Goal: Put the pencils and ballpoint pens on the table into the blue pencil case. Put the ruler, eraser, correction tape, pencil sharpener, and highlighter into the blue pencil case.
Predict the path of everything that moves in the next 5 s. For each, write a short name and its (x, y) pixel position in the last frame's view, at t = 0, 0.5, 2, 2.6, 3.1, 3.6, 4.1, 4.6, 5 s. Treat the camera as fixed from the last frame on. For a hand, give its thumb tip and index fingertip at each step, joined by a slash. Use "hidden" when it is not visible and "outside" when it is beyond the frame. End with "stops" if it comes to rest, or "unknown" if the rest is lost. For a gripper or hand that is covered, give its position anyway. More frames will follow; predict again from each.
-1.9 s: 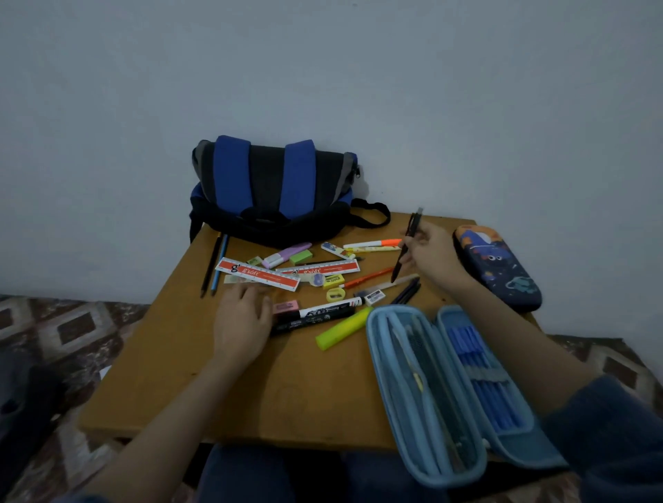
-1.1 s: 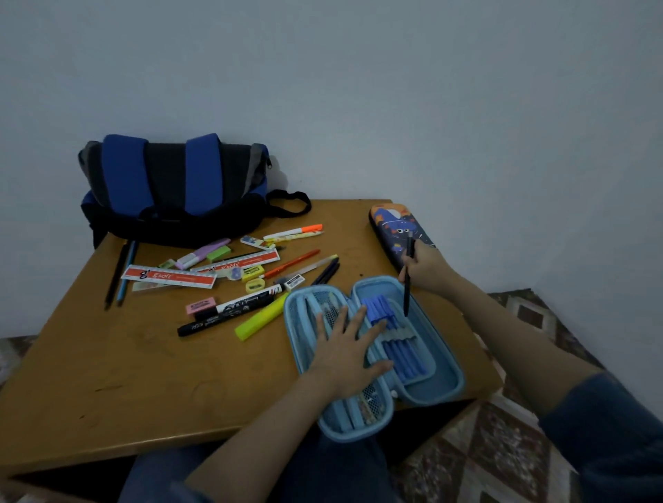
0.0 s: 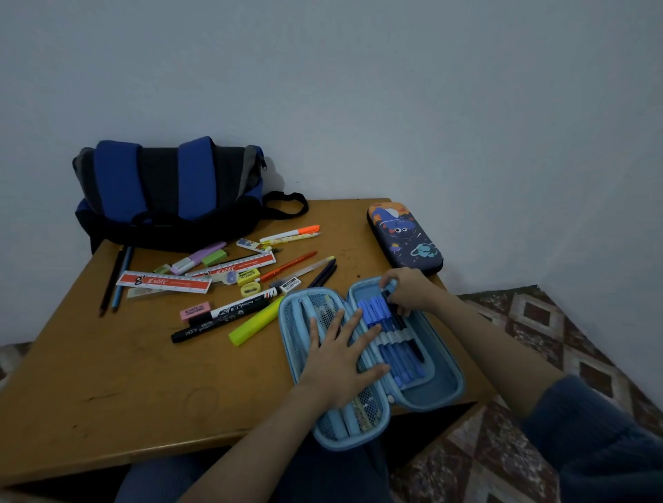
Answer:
red and white ruler: (164, 282) (164, 282) (164, 282) (157, 279) (190, 232) (314, 267) (338, 316) (334, 323) (325, 346)
left hand: (390, 363)/(381, 317) (389, 364)/(380, 318) (128, 343)/(121, 318) (127, 341)/(119, 311) (126, 343)/(120, 318) (263, 332)/(262, 334) (328, 352)/(302, 369) (325, 352)/(304, 363) (304, 345)/(304, 358)
right hand: (390, 296)/(381, 290) (394, 308)/(385, 298) (208, 272)/(207, 277) (179, 289)/(176, 269) (203, 241)/(205, 238) (326, 272)/(321, 279) (349, 316)/(352, 325) (343, 324)/(344, 331) (337, 347)/(337, 351)

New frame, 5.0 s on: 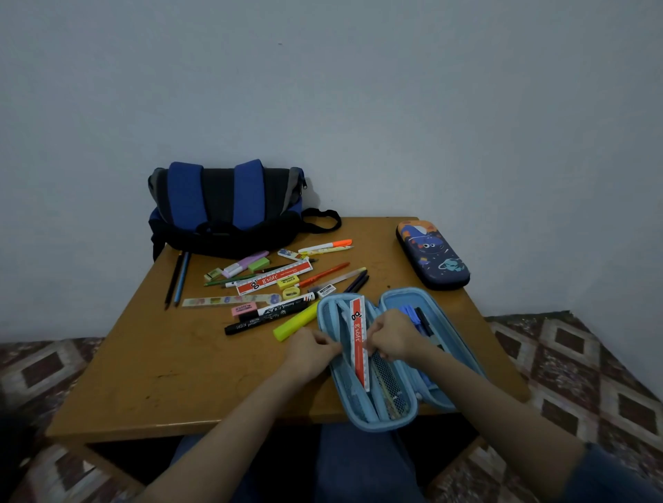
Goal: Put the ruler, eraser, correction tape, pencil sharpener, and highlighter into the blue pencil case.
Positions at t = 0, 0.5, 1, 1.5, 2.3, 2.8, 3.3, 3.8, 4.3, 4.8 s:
red and white ruler: (359, 343) (348, 378) stops
purple highlighter with white cap: (246, 262) (246, 262) (246, 262) (246, 262) (246, 262) (246, 262) (246, 262) (246, 262) (252, 266) (265, 245)
left hand: (340, 343)/(340, 353) (340, 345)/(343, 356) (309, 328)/(317, 336) (231, 326)/(236, 326) (205, 339)/(205, 321) (205, 338)/(205, 318) (203, 340)/(204, 318) (202, 339)/(205, 316) (203, 338)/(204, 314) (203, 341)/(205, 320)
right hand: (370, 347)/(371, 349) (355, 354)/(360, 360) (332, 335)/(326, 317) (331, 336)/(331, 336) (288, 296)/(284, 290) (276, 307)/(272, 302) (274, 279)/(268, 269) (250, 273)/(232, 261) (243, 276)/(234, 267) (264, 222)/(265, 227)

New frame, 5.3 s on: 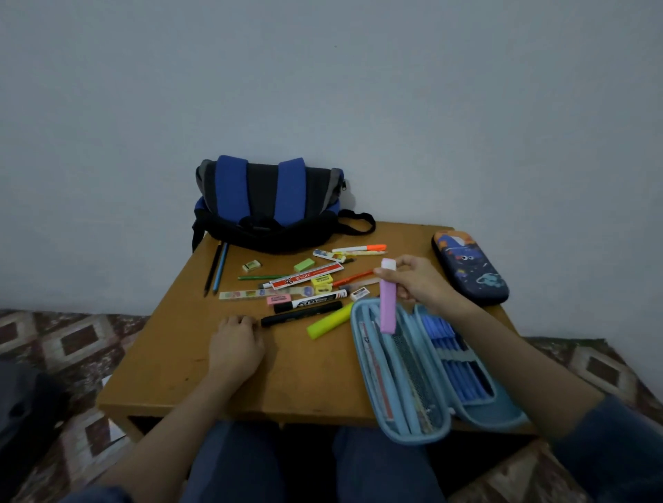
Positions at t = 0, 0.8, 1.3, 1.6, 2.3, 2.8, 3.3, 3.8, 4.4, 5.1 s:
purple highlighter with white cap: (388, 297) (409, 322) (387, 367) (388, 374) (393, 376) (397, 391) (396, 390) (392, 383) stops
black and white whiteboard marker: (311, 301) (311, 301) (311, 301) (311, 301) (311, 301) (311, 301) (311, 301) (311, 301) (311, 301) (310, 286)
left hand: (257, 324)/(254, 316) (392, 365)/(377, 375) (378, 362)/(370, 372) (380, 361)/(370, 372) (382, 364)/(378, 376) (376, 360)/(371, 373) (376, 361)/(371, 374) (288, 326)/(293, 330) (243, 332)/(230, 313) (243, 333)/(231, 313)
right hand: (374, 270)/(386, 272) (401, 294)/(409, 290) (389, 335)/(377, 330) (391, 347)/(397, 349) (389, 344)/(409, 350) (377, 355)/(412, 344) (379, 356)/(413, 343) (373, 304)/(385, 315) (330, 288)/(328, 295) (308, 287)/(304, 278)

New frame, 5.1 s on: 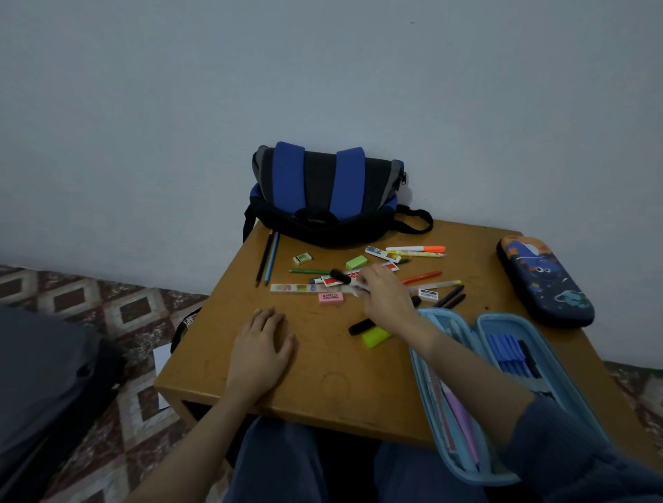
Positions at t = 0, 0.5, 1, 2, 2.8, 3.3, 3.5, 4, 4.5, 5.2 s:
light blue pencil case: (499, 394) (499, 394) (496, 397) (493, 388) (492, 390) (489, 389) (488, 390) stops
black and white whiteboard marker: (363, 286) (442, 279) (468, 298) (461, 311) (436, 350) (435, 411) (432, 416) stops
left hand: (294, 329)/(281, 306) (316, 321)/(307, 307) (458, 382)/(438, 391) (435, 358)/(435, 373) (435, 359)/(435, 375) (440, 360)/(435, 372) (439, 360)/(434, 370) (431, 369)/(429, 381) (429, 372)/(428, 387) (423, 365)/(417, 382)
right hand: (363, 288)/(358, 277) (438, 274)/(454, 231) (461, 292)/(486, 249) (458, 300)/(486, 274) (437, 329)/(434, 312) (438, 348)/(431, 345) (433, 350)/(425, 337) (436, 374)/(435, 361) (438, 381)/(431, 359) (435, 375)/(429, 352)

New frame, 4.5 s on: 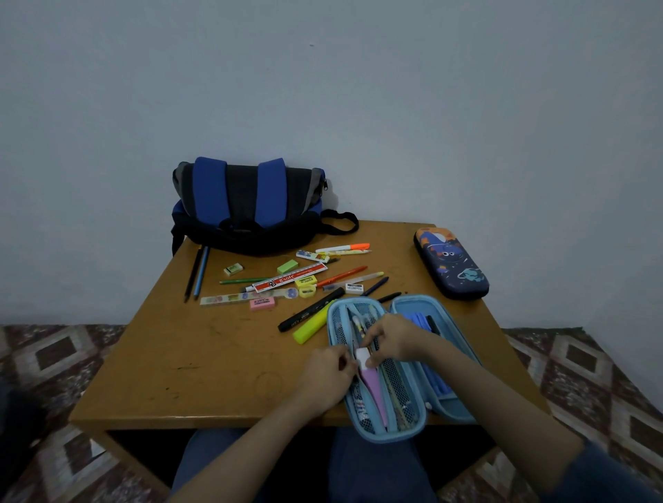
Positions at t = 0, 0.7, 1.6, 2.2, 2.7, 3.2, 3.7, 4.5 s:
yellow eraser: (306, 281) (306, 281) (306, 281) (304, 279) (347, 259) (365, 314) (356, 328) (356, 336)
left hand: (354, 355)/(352, 368) (348, 350)/(343, 366) (251, 331)/(238, 313) (250, 329)/(240, 314) (253, 337)/(256, 327) (378, 361)/(366, 344) (361, 349)/(346, 357) (348, 347)/(349, 357)
right hand: (362, 361)/(357, 344) (359, 357)/(355, 338) (328, 286)/(323, 297) (291, 285)/(314, 279) (340, 266)/(350, 256) (363, 326)/(362, 304) (358, 341)/(349, 312) (354, 337)/(351, 324)

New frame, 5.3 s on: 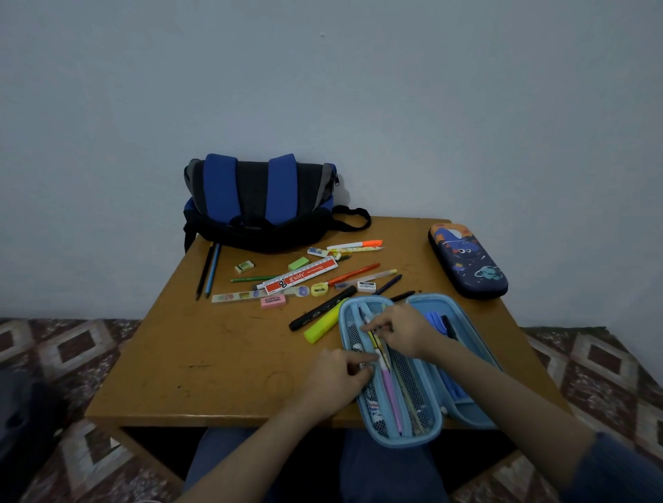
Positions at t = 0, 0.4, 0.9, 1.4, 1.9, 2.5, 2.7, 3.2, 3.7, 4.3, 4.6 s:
yellow pencil sharpener: (319, 288) (319, 288) (319, 288) (319, 288) (324, 280) (375, 304) (374, 309) (373, 317) (365, 315) (367, 319) hidden
left hand: (372, 360)/(381, 350) (306, 336)/(308, 318) (267, 338)/(259, 311) (250, 329)/(242, 307) (252, 331)/(244, 308) (374, 329)/(357, 342) (376, 340)/(355, 341) (370, 340)/(353, 339) (360, 337)/(364, 347) (363, 336)/(361, 343) (374, 369)/(360, 315)
right hand: (379, 324)/(361, 325) (378, 319)/(365, 315) (352, 296)/(346, 298) (328, 287)/(324, 279) (324, 283)/(325, 271) (372, 306)/(375, 299) (372, 312)/(371, 299) (372, 316)/(366, 304) (363, 316)/(366, 310) (361, 317)/(361, 317) (375, 340)/(389, 340)

